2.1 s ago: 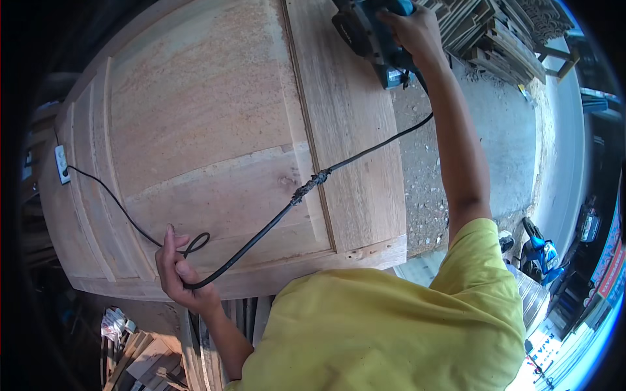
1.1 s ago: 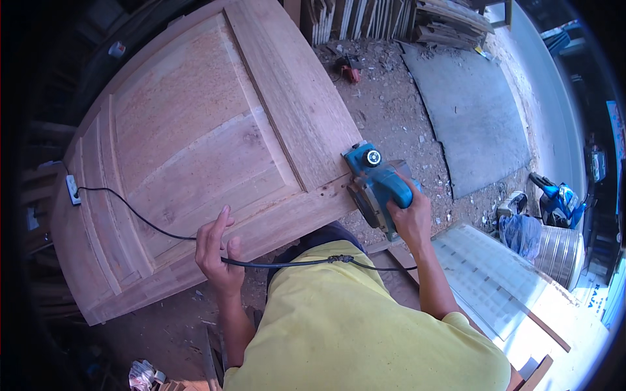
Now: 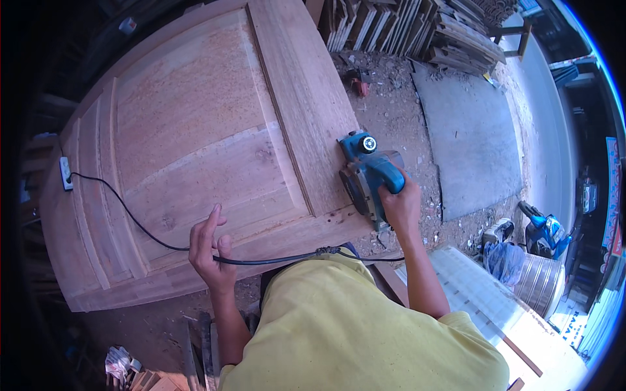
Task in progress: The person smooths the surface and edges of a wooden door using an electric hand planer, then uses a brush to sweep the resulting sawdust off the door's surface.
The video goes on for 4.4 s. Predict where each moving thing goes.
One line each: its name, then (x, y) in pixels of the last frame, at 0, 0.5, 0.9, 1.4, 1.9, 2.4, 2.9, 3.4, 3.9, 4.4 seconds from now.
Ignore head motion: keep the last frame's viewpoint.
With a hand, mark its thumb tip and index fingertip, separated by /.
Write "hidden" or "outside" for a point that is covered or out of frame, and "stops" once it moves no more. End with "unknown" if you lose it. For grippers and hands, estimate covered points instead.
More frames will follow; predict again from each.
teal electric hand planer: (373, 179) (351, 122) (332, 76) (312, 30) (299, 0) (306, 2) (430, 134) (406, 189) (393, 197) (378, 205)
black power cord: (259, 262) (255, 245) (249, 221) (249, 175) (246, 137) (245, 137) (337, 299) (380, 297) (389, 299) (379, 310)
left hand: (224, 233)/(215, 206) (217, 225)/(210, 203) (221, 200)/(218, 182) (229, 158)/(222, 146) (233, 126)/(221, 116) (228, 125)/(216, 117) (284, 307)/(254, 293) (340, 310)/(286, 306) (345, 322)/(292, 316) (343, 330)/(285, 318)
right hand: (384, 185)/(391, 165) (361, 117)/(366, 103) (340, 62)/(346, 57) (317, 15)/(324, 14) outside outside (435, 133)/(441, 128) (424, 194)/(424, 180) (416, 196)/(391, 186) (397, 203)/(370, 191)

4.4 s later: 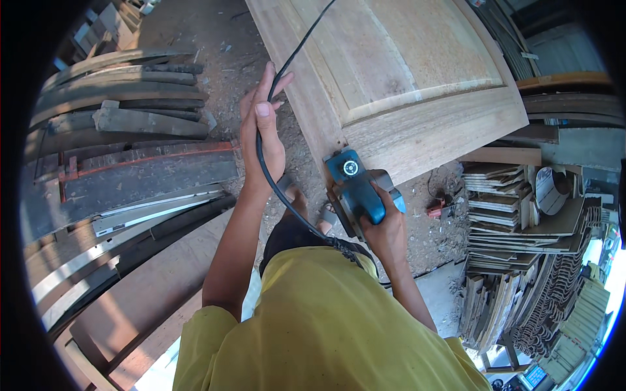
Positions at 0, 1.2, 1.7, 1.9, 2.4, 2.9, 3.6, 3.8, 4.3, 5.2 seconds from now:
teal electric hand planer: (361, 194) (314, 91) (290, 49) (283, 37) (269, 13) outside outside outside outside outside
black power cord: (266, 171) (195, 95) (166, 35) (152, 17) (135, 4) outside hidden hidden hidden hidden
left hand: (263, 103)/(270, 62) (204, 55)/(218, 26) (178, 24)/(193, 1) (163, 6)/outside outside unknown
right hand: (365, 216)/(375, 183) (318, 95)/(324, 72) (294, 49)/(302, 32) (286, 33)/(295, 20) (271, 10)/outside outside outside outside outside outside

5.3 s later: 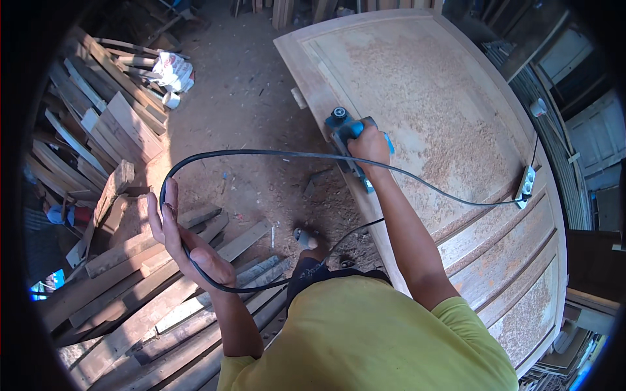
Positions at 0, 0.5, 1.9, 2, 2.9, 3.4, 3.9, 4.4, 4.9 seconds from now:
teal electric hand planer: (353, 144) (334, 106) (288, 40) (286, 38) (332, 115) (316, 312) outside outside outside
black power cord: (183, 244) (170, 124) (231, 35) (235, 39) (200, 43) (298, 178) (382, 283) (408, 333) (428, 373)
left hand: (197, 256)/(152, 196) (181, 137)/(176, 101) (233, 36)/(245, 35) (236, 41)/(248, 39) (202, 51)/(217, 37) (334, 171)/(354, 176) (395, 287)/(417, 281) (416, 337)/(437, 332) (433, 373)/(451, 363)
right hand: (357, 139)/(360, 128) (336, 102)/(342, 91) (288, 34)/(292, 30) (285, 31)/(289, 28) (331, 117)/(346, 114) (315, 318)/(330, 324) outside outside outside

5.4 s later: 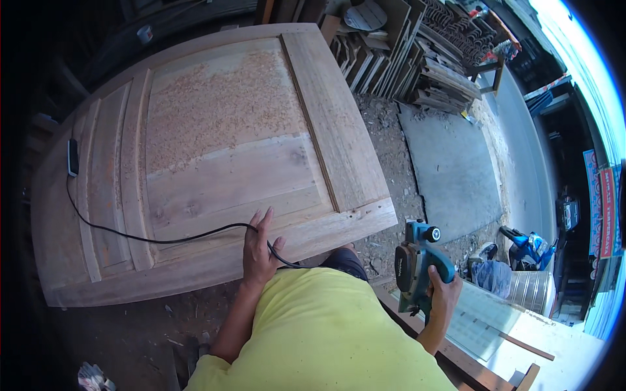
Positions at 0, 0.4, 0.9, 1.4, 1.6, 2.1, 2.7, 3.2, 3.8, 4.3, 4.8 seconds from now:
teal electric hand planer: (422, 267) (434, 194) (408, 208) (400, 212) (394, 214) (368, 223) (296, 244) (265, 265) (205, 284) (162, 293) (126, 296)
black power cord: (272, 249) (336, 270) (402, 276) (407, 284) (403, 285) (391, 300) (359, 290) (326, 288) (248, 353) (171, 361) (120, 358)
left hand: (284, 238)/(270, 210) (338, 253)/(305, 241) (394, 259)/(355, 242) (395, 275)/(349, 258) (387, 277)/(341, 260) (370, 296)/(319, 277) (381, 273)/(320, 253) (354, 286)/(329, 259) (281, 358)/(254, 349) (192, 372)/(169, 357) (126, 366)/(114, 350)
right hand: (432, 265)/(434, 273) (436, 204)/(441, 193) (425, 211)/(420, 199) (415, 209)/(398, 202) (410, 211)/(392, 203) (384, 218)/(364, 212) (329, 242)/(304, 232) (283, 262)/(258, 248) (212, 277)/(192, 270) (167, 287)/(149, 278) (126, 290)/(115, 283)

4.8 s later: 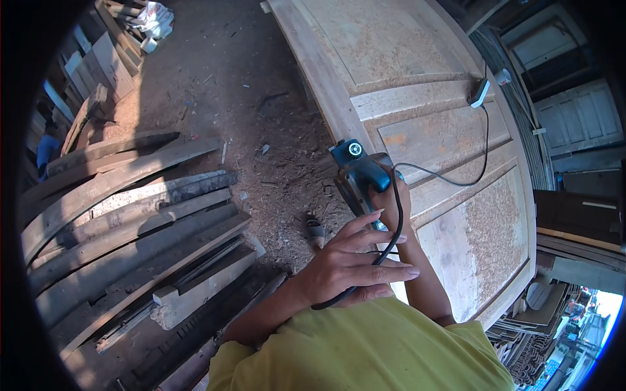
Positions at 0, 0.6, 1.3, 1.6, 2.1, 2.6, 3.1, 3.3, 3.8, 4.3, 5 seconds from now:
teal electric hand planer: (363, 179) (327, 98) (302, 45) (291, 28) (279, 7) outside outside outside outside outside (200, 157)
black power cord: (379, 260) (321, 146) (232, 5) outside outside outside outside outside outside outside (314, 35)
left hand: (392, 291)/(411, 273) (345, 175)/(361, 150) (241, 9)/(258, 3) outside outside outside outside outside outside outside (339, 46)/(359, 54)
right hand: (374, 185)/(376, 163) (330, 98)/(336, 85) (307, 44)/(313, 37) (298, 26)/(303, 19) (285, 5)/(289, 0) outside outside outside outside outside (198, 159)/(196, 168)

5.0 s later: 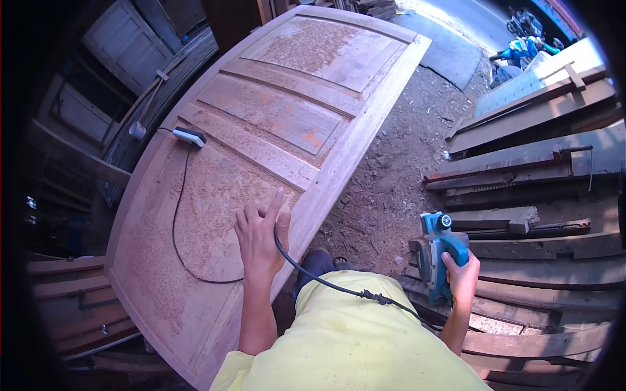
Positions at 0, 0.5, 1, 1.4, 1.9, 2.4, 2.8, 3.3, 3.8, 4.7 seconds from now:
teal electric hand planer: (440, 257) (460, 233) (464, 133) (434, 79) (383, 63) (384, 93) (368, 111) (367, 113) (392, 71) (426, 16)
black power cord: (281, 249) (382, 157) (379, 142) (384, 137) (415, 131) (451, 148) (455, 166) (460, 163) (423, 105) (426, 68)
left hand: (286, 211)/(275, 195) (381, 138)/(361, 120) (376, 132)/(361, 118) (379, 130)/(365, 120) (397, 130)/(381, 137) (440, 159)/(420, 185) (447, 180)/(423, 209) (452, 182)/(424, 208) (399, 108)/(380, 115) (417, 63)/(405, 59)
right hand: (444, 255)/(449, 254) (470, 229)/(472, 233) (470, 132)/(474, 136) (435, 73)/(442, 76) (401, 62)/(391, 57) (395, 85)/(377, 84) (381, 100)/(360, 104) (378, 104)/(356, 108) (398, 63)/(385, 62) (426, 10)/(429, 12)

